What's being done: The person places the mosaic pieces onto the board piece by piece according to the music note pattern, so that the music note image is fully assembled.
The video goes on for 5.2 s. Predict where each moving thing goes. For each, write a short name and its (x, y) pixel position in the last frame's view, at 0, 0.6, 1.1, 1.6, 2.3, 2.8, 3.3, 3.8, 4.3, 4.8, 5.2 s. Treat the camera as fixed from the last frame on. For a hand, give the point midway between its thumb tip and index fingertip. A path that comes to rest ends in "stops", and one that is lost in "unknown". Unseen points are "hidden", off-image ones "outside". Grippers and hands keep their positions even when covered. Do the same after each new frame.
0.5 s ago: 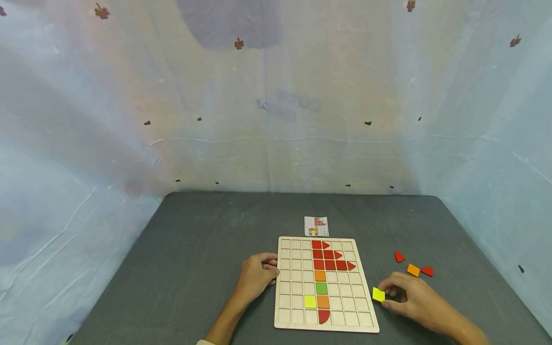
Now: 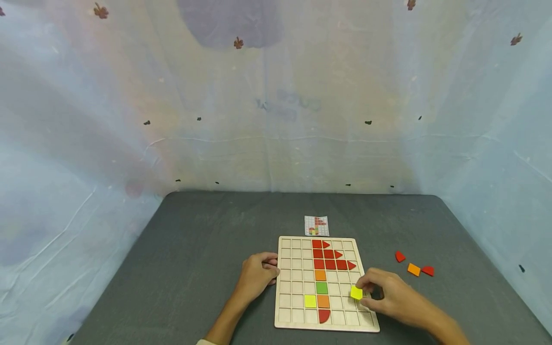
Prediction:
yellow square tile: (356, 293) (328, 301) (315, 308) (311, 313) stops
right hand: (354, 298) (328, 305) (313, 314) (310, 319) (309, 315) (324, 293) (357, 275) (391, 265) (407, 267) (410, 271) (411, 274)

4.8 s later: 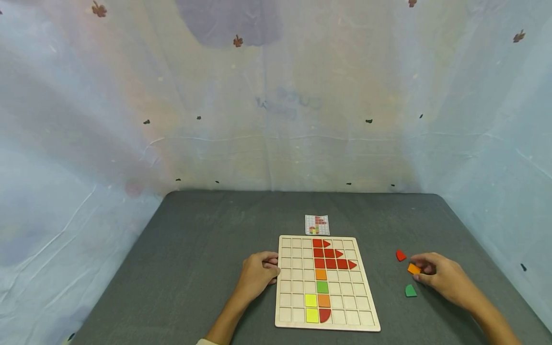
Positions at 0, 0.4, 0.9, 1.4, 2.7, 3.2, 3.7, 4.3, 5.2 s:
orange square tile: (414, 269) (414, 270) (414, 267) (389, 265) (310, 282) (302, 294) (298, 298) stops
right hand: (411, 270) (412, 273) (411, 271) (384, 270) (306, 286) (296, 299) (295, 300) (293, 304) (321, 285)

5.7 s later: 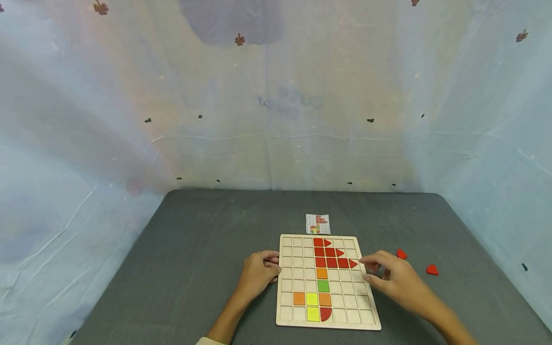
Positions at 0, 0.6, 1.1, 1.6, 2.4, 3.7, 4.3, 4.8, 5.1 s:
green quarter-circle tile: (411, 290) (411, 290) (411, 290) (410, 289) (392, 284) (313, 297) (299, 309) stops
right hand: (358, 271) (392, 273) (402, 283) (401, 288) (387, 287) (308, 302) (294, 315) stops

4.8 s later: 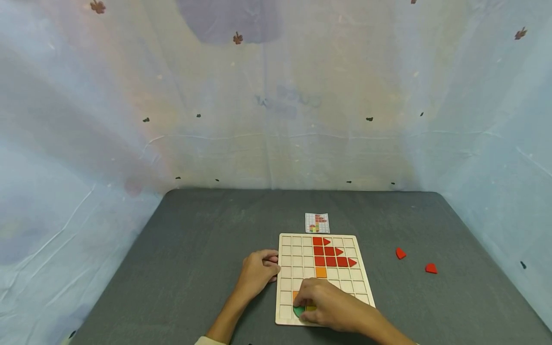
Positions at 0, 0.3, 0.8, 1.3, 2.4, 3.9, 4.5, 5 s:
red quarter-circle tile: (431, 268) (431, 268) (431, 268) (431, 268) (431, 268) (411, 263) (370, 258) (342, 261)
right hand: (294, 316) (293, 317) (297, 306) (338, 277) (423, 259) (408, 268) (366, 263) (338, 267)

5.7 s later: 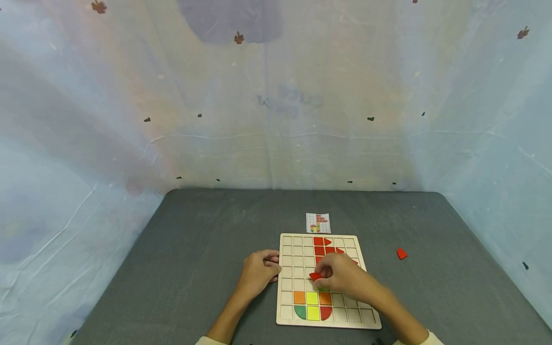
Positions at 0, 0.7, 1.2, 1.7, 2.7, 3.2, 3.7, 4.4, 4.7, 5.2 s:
red quarter-circle tile: (402, 254) (402, 254) (402, 254) (402, 254) (402, 254) (402, 254) (402, 253) (402, 256) (400, 256) (380, 255)
right hand: (312, 284) (308, 288) (309, 290) (317, 276) (382, 251) (398, 253) (400, 256) (400, 259) (398, 261) (376, 259)

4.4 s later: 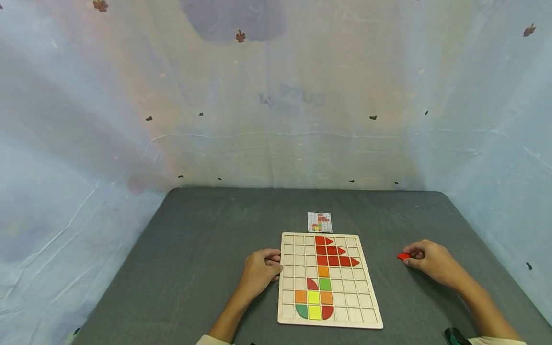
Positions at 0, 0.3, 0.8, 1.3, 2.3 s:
red quarter-circle tile: (404, 256) (402, 256) (382, 254) (348, 260) (307, 275)
right hand: (402, 259) (400, 260) (378, 259) (347, 263) (304, 277)

